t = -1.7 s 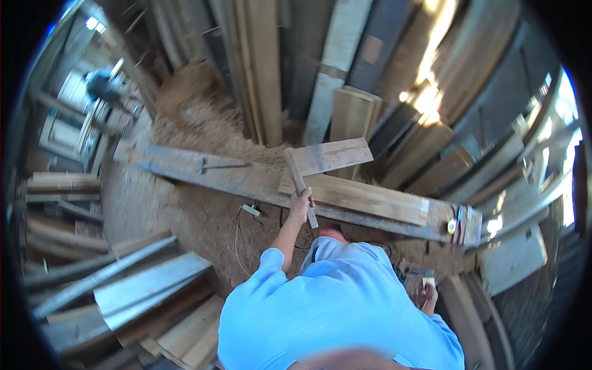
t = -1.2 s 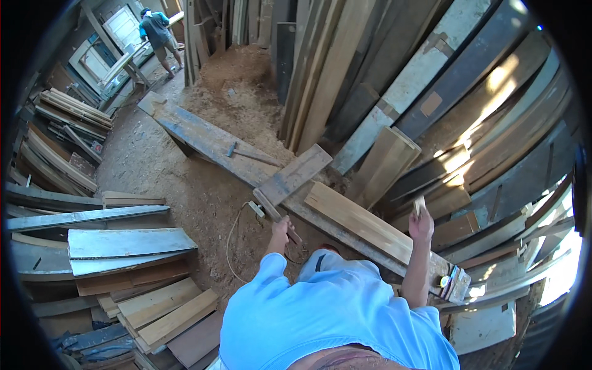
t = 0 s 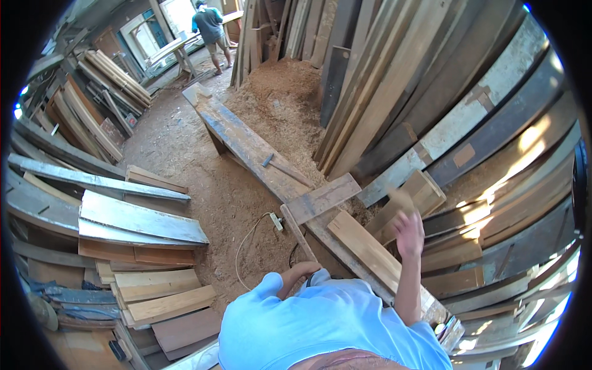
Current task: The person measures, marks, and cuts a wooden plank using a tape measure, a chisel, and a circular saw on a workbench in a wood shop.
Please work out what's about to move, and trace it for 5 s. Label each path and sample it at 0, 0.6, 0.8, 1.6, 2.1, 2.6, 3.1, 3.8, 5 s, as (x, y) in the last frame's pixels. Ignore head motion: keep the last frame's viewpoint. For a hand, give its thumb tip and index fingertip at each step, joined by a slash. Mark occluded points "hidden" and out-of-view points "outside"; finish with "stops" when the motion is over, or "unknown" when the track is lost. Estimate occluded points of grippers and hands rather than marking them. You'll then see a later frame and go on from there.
light wooden plank with tenon ends: (377, 257) (377, 257) (377, 257) (400, 274) (440, 281) (466, 245) (432, 215) (385, 185) (373, 280)
yellow tape measure: (439, 329) (439, 329) (439, 329) (457, 331) (451, 328) (462, 306) (424, 274) (393, 311) (419, 342)
left hand: (320, 274)/(320, 276) (342, 270)/(342, 270) (367, 260)/(369, 252) (377, 285)/(405, 265) (406, 283)/(439, 257) (424, 277)/(453, 230) (410, 259)/(424, 237) (385, 223)/(383, 213) (368, 276)/(368, 274)
right hand: (415, 218)/(409, 209) (404, 306)/(400, 308) (395, 321)/(393, 321) (423, 332)/(435, 334) (427, 322)/(437, 323) (435, 295)/(439, 286) (400, 264)/(416, 245) (388, 299)/(392, 293) (413, 336)/(410, 334)

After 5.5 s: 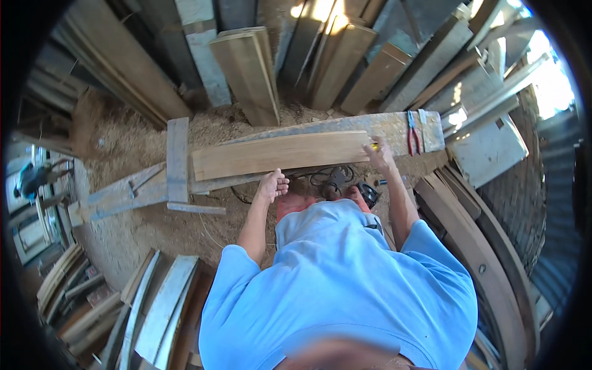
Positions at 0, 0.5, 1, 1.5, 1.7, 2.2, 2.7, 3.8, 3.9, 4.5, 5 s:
light wooden plank with tenon ends: (282, 153) (282, 153) (282, 153) (282, 153) (282, 153) (282, 153) (282, 153) (282, 153) (282, 160) (287, 166) (286, 159)
yellow tape measure: (374, 146) (311, 187) (347, 159) (339, 153) (363, 149) (373, 147) (370, 149) (375, 152) (376, 151) (387, 148) (388, 145)
left hand: (280, 168)/(284, 176) (309, 188)/(311, 185) (210, 165)/(209, 165) (204, 164)/(202, 166) (196, 167)/(194, 168) (186, 167)/(184, 168) (182, 168)/(181, 169) (273, 176)/(264, 143) (277, 179)/(275, 143) (280, 173)/(288, 150) (301, 138)/(286, 139)
right hand: (364, 146)/(374, 136) (305, 193)/(310, 165) (345, 168)/(341, 154) (335, 158)/(332, 144) (361, 153)/(357, 139) (374, 148)/(370, 135) (373, 149)/(368, 136) (372, 158)/(369, 150) (373, 157)/(371, 150) (383, 151)/(382, 143) (383, 148)/(383, 141)

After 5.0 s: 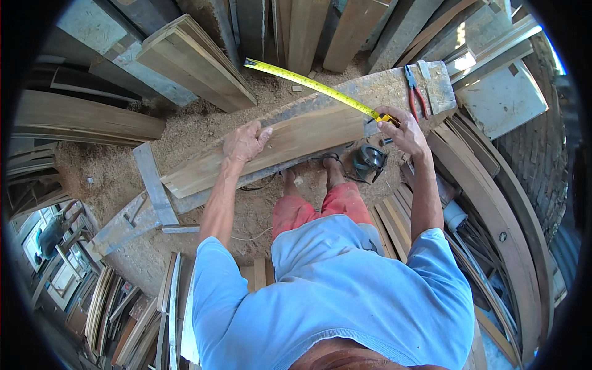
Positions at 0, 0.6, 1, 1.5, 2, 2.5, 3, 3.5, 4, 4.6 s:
yellow tape measure: (384, 118) (331, 123) (288, 152) (277, 140) (355, 117) (368, 112) stops
left hand: (271, 129)/(256, 132) (295, 171)/(283, 146) (212, 169)/(216, 172) (186, 178)/(187, 183) (180, 179)/(179, 180) (174, 183)/(174, 184) stops
right hand: (378, 124)/(377, 113) (329, 131)/(325, 118) (287, 159)/(281, 145) (271, 149)/(266, 138) (351, 125)/(343, 110) (368, 116)/(361, 104) stops

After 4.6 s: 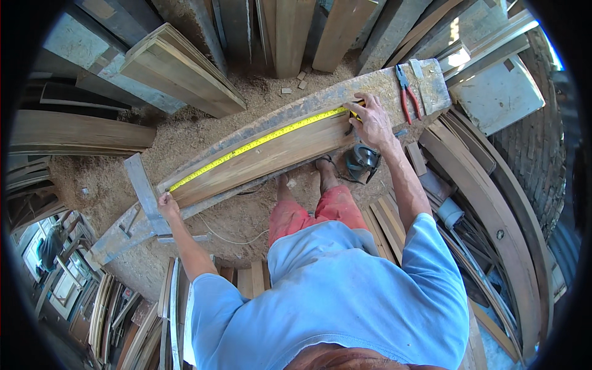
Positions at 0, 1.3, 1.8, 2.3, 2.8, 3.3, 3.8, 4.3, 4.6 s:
light wooden plank with tenon ends: (261, 154) (261, 154) (256, 150) (259, 145) (249, 149) stops
yellow tape measure: (354, 113) (346, 134) (389, 119) (376, 120) (289, 146) (287, 137) (357, 111) stops
left hand: (167, 192)/(167, 192) (174, 184)/(156, 193) (260, 174)/(258, 132) (261, 172)/(253, 137) (272, 184)/(254, 160) (269, 182)/(256, 160) unknown
right hand: (354, 121)/(347, 105) (346, 143)/(338, 129) (382, 125)/(384, 113) (373, 127)/(371, 115) (297, 147)/(292, 136) (298, 139)/(290, 127) (359, 118)/(349, 105) (356, 119)/(346, 105) (358, 120)/(351, 105)

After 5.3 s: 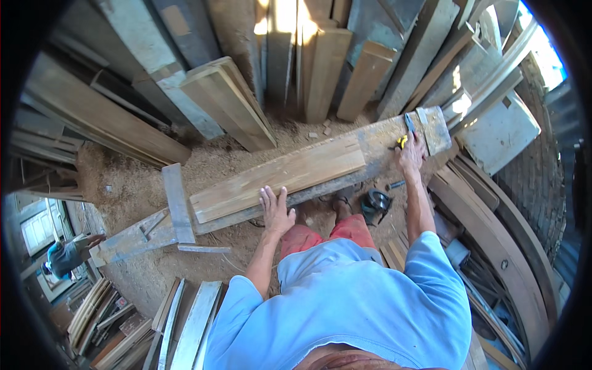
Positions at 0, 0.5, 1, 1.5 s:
left hand: (293, 211)/(283, 187) (285, 211)/(281, 196) (270, 216)/(264, 200) (283, 176)/(260, 155)
right hand: (398, 148)/(411, 132) (336, 181)/(343, 163) (332, 177)/(342, 160) (335, 182)/(338, 161)

